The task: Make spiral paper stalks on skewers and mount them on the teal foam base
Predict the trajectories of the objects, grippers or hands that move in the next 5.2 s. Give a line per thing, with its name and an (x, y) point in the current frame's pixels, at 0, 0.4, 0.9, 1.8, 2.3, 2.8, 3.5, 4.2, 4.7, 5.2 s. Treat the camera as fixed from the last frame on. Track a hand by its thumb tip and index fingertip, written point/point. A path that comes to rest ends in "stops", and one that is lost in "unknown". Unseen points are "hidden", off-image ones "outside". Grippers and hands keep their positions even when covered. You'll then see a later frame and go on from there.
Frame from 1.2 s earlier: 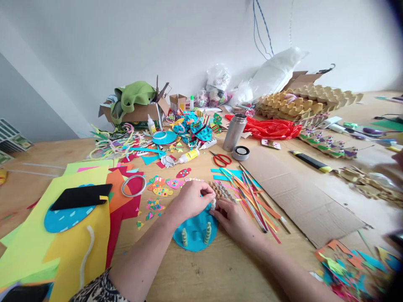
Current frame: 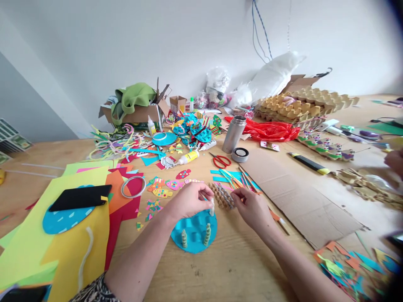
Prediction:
grey-lilac twisted spiral stalk: (227, 194) (227, 194) (232, 186) (217, 199) (209, 198) (195, 189) (199, 187) (199, 189) (201, 193) (199, 195)
left hand: (212, 205)/(214, 198) (210, 211)/(214, 199) (209, 201)/(212, 196) (220, 187)/(214, 185) (209, 183)/(211, 183) (200, 175)/(204, 174) (203, 179)/(208, 175) (204, 179)/(208, 175) (197, 176)/(200, 171) (197, 184)/(200, 181)
right hand: (233, 194)/(231, 198) (233, 196)/(233, 200) (235, 193)/(236, 200) (223, 206)/(224, 212) (216, 198)/(216, 208) (190, 204)/(195, 209) (190, 207)/(198, 213) (191, 207)/(200, 213) (194, 204)/(200, 209) (194, 205)/(197, 209)

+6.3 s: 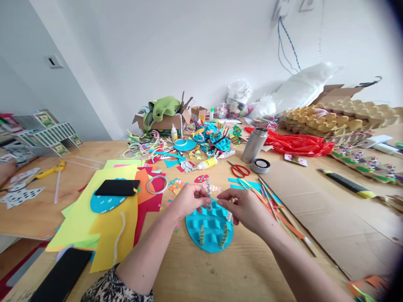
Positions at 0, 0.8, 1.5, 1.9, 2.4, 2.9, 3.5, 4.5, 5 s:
grey-lilac twisted spiral stalk: (209, 195) (213, 202) (208, 201) (210, 203) (211, 204) (211, 204) (211, 205) stops
left hand: (217, 202)/(210, 200) (215, 215)/(215, 214) (208, 211)/(208, 212) (211, 217)/(210, 216) (210, 217)/(210, 217) (210, 217)/(210, 218) stops
right hand: (218, 201)/(217, 205) (216, 201)/(216, 207) (224, 190)/(222, 193) (227, 189)/(224, 193) (228, 189)/(225, 193) (229, 189)/(226, 194) (229, 188)/(226, 194) (226, 190)/(223, 195) (218, 205)/(215, 199)

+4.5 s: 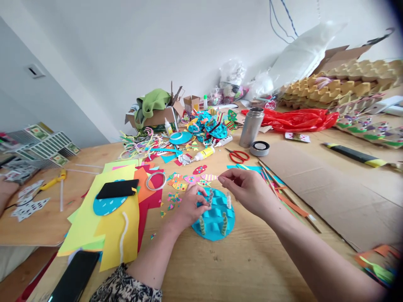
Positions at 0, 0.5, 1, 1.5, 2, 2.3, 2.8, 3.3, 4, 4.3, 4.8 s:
right hand: (220, 178)/(219, 184) (216, 194)/(213, 188) (211, 191)/(210, 197) (208, 188)/(208, 197) (207, 191)/(209, 194) (210, 191)/(211, 196) (210, 193)/(211, 199) (210, 192)/(211, 197) (210, 196)/(212, 201) (212, 195)/(213, 203) (209, 190)/(211, 197)

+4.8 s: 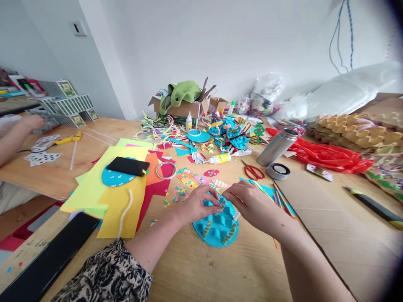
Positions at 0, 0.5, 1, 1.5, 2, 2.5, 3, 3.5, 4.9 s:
left hand: (224, 211)/(222, 210) (223, 211)/(221, 210) (218, 212)/(220, 209) (216, 215)/(215, 214) (216, 212)/(216, 214) (216, 212)/(216, 214) (215, 211)/(215, 214) (215, 211)/(214, 214) (221, 200)/(223, 191)
right hand: (224, 196)/(223, 203) (221, 205)/(220, 206) (224, 203)/(221, 207) (223, 202)/(223, 208) (225, 201)/(223, 205) (224, 201)/(223, 206) (224, 201)/(223, 206) (224, 201)/(222, 205) (270, 190)/(266, 195)

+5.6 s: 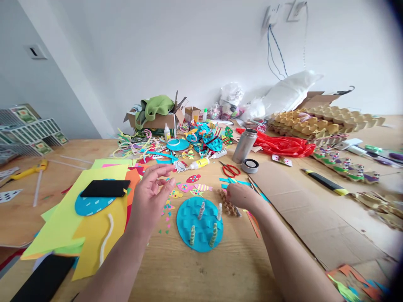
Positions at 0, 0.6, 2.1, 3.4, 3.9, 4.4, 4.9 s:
orange-brown twisted spiral stalk: (225, 202) (221, 190) (191, 225) (192, 194) (181, 199) (178, 202) (175, 201)
left hand: (176, 179)/(175, 168) (177, 180)/(177, 169) (207, 199)/(209, 205) (194, 209)/(194, 204) (186, 211)/(185, 207) (185, 214)/(185, 212) (182, 213)/(181, 215)
right hand: (231, 195)/(229, 197) (223, 190)/(226, 195) (204, 192)/(205, 199) (193, 192)/(197, 200) (184, 194)/(187, 201) (184, 197)/(184, 197) (215, 169)/(215, 172)

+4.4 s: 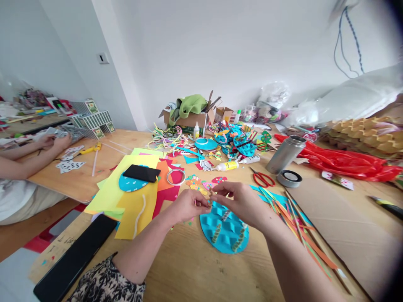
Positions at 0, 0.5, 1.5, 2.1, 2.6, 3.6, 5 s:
orange-brown twisted spiral stalk: (208, 198) (202, 197) (204, 204) (204, 204) (203, 205) stops
left hand: (212, 212)/(210, 210) (208, 209)/(206, 212) (203, 213)/(204, 214) (202, 212)/(205, 213) (201, 212)/(204, 214) stops
right hand: (215, 195)/(213, 195) (254, 173)/(252, 176) (256, 172)/(254, 177) (256, 172)/(253, 177) (255, 173)/(253, 178) (214, 191)/(211, 194) (205, 200)/(203, 202)

